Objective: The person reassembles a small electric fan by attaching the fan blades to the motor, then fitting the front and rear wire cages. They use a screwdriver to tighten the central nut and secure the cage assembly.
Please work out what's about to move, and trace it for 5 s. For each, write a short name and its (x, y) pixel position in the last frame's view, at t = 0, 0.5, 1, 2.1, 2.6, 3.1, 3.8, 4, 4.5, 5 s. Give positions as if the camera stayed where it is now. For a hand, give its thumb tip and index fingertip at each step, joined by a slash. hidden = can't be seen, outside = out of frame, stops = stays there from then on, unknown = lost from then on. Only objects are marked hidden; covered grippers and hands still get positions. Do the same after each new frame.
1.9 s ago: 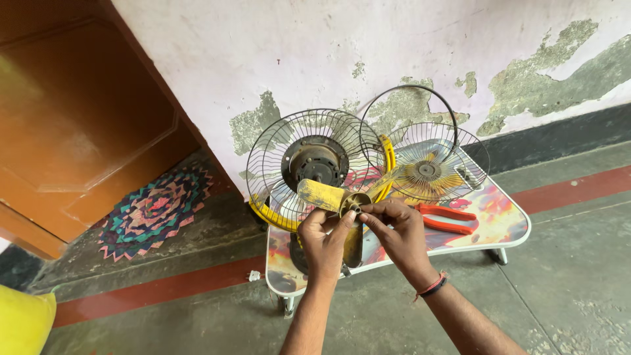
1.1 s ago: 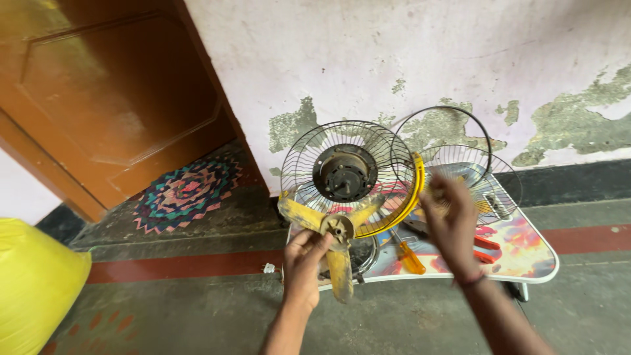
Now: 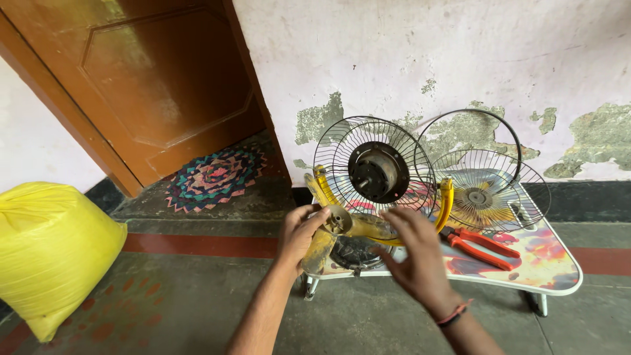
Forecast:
yellow three-blade fan propeller: (336, 221) (343, 225) hidden (348, 229) (349, 227) (351, 210) (352, 205) (347, 191) (343, 190) (342, 192)
fan body with motor, rear cage and yellow stand: (378, 175) (378, 175) (378, 174) (384, 172) (385, 171) (391, 171) (391, 171) (391, 171) (387, 178) (385, 179)
left hand: (328, 211)/(329, 210) (333, 178)/(317, 171) (349, 187)/(349, 189) (354, 183)/(351, 189) (358, 185)/(352, 187) (345, 228)/(334, 189) (355, 202)/(349, 181) (353, 199)/(342, 176) (344, 203)/(340, 181) (343, 203)/(340, 181)
right hand: (375, 249)/(387, 210) (358, 249)/(358, 219) unknown

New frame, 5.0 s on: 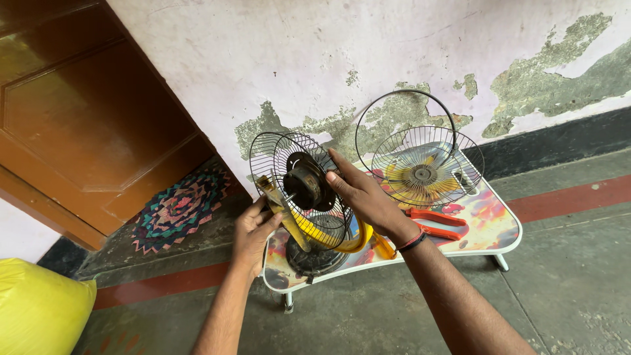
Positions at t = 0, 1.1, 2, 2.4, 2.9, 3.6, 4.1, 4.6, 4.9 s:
left hand: (281, 216)/(277, 193) (274, 215)/(269, 196) (283, 205)/(277, 186) (272, 204)/(275, 191) (275, 208)/(277, 190) (258, 197)/(257, 180) (244, 155)/(242, 150) (270, 210)/(263, 190) (278, 207)/(277, 183)
right hand: (330, 176)/(331, 152) (328, 182)/(323, 171) (341, 170)/(342, 158) (330, 175)/(329, 160) stops

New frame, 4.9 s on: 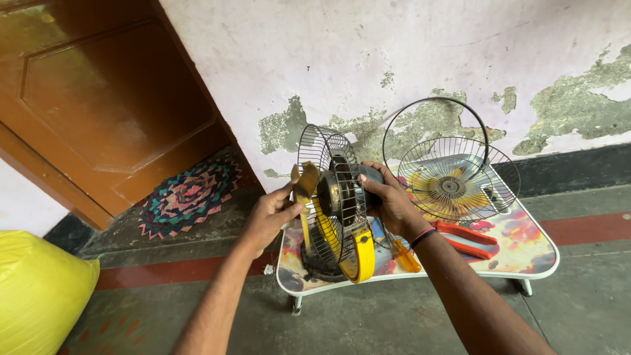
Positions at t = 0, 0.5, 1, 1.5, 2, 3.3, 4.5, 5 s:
orange-handled screwdriver: (402, 253) (402, 253) (402, 253) (402, 253) (449, 222) (334, 251) (324, 251) (327, 255)
left hand: (303, 206)/(303, 181) (304, 204)/(307, 186) (304, 200)/(305, 180) (300, 193)/(310, 188) (295, 183)/(307, 179) (301, 183)/(305, 180) (301, 182)/(308, 175) (298, 176)/(309, 170)
right hand: (362, 177)/(361, 167) (360, 174)/(360, 165) (373, 175)/(379, 157) (418, 260)/(428, 240) (469, 227)/(474, 220) (367, 262)/(374, 250) (334, 269)/(336, 255) (350, 278)/(342, 249)

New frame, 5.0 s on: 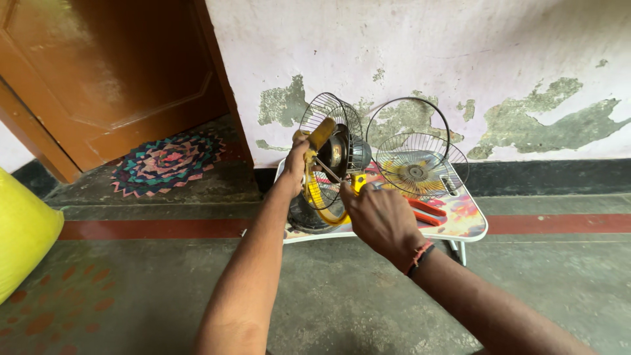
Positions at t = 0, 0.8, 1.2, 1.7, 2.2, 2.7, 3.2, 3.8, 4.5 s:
orange-handled screwdriver: (344, 183) (353, 183) (359, 183) (361, 182) (352, 174) (352, 176) (351, 177) (347, 179) (344, 182)
right hand: (358, 203)/(352, 184) (352, 192)/(353, 179) (373, 201)/(365, 189) (375, 193)/(366, 183) (363, 177)/(357, 179) (357, 179)/(351, 176) (354, 178)/(347, 174) (363, 188)/(352, 182) (355, 186)/(339, 176)

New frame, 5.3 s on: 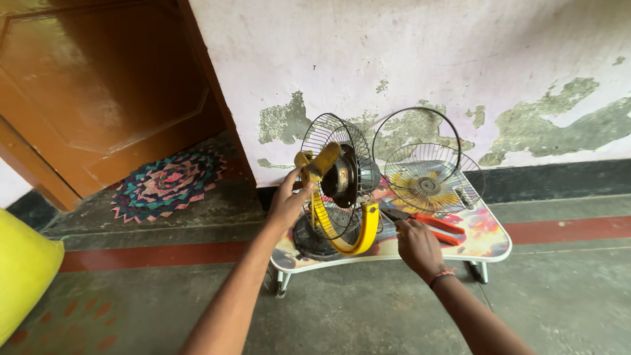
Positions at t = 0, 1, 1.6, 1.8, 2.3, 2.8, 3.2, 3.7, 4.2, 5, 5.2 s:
yellow three-blade fan propeller: (311, 176) (327, 171) stops
fan body with motor, rear cage and yellow stand: (341, 177) (342, 174) (334, 166) (335, 164) (335, 165) (332, 162) stops
front wire cage with yellow centre cap: (428, 183) (428, 183) (428, 183) (428, 183) (428, 183) (428, 183) (425, 185) (416, 177) (485, 141) (347, 217) (338, 226)
left hand: (312, 185)/(306, 167) (294, 132)/(301, 137) (287, 169)/(280, 152) (305, 203)/(276, 156) (295, 205)/(276, 158) (293, 203)/(272, 155) (291, 202)/(273, 154) (291, 203)/(272, 155) (289, 204)/(267, 156) (305, 235)/(278, 204) (301, 238)/(285, 208)
right hand: (400, 235)/(398, 226) (360, 206)/(374, 152) (381, 164)/(385, 128) (387, 166)/(392, 134) (388, 170)/(395, 137) (405, 176)/(413, 143) (427, 218)/(425, 204) (448, 188)/(449, 183) (575, 129)/(565, 132) (419, 186)/(411, 190) (407, 191)/(399, 190)

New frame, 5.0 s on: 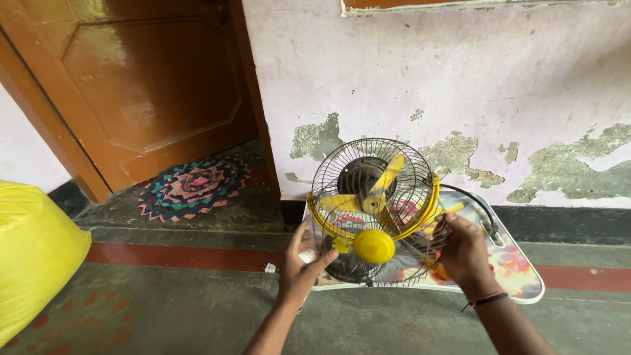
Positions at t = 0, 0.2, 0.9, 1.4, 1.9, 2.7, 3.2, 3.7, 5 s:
front wire cage with yellow centre cap: (375, 240) (367, 248) (379, 249) (384, 229) (380, 203) (376, 198) stops
left hand: (335, 254)/(310, 220) (331, 257)/(315, 225) (350, 263)/(310, 226) (351, 243)/(317, 208) (342, 216)/(307, 190) (342, 210)/(307, 185) stops
right hand: (452, 217)/(443, 220) (439, 220)/(431, 219) (422, 250)/(439, 220) (430, 236)/(447, 211) (417, 200)/(434, 181) (413, 195)/(431, 176) (406, 204)/(427, 172) (403, 219)/(424, 178) (409, 216)/(435, 165)

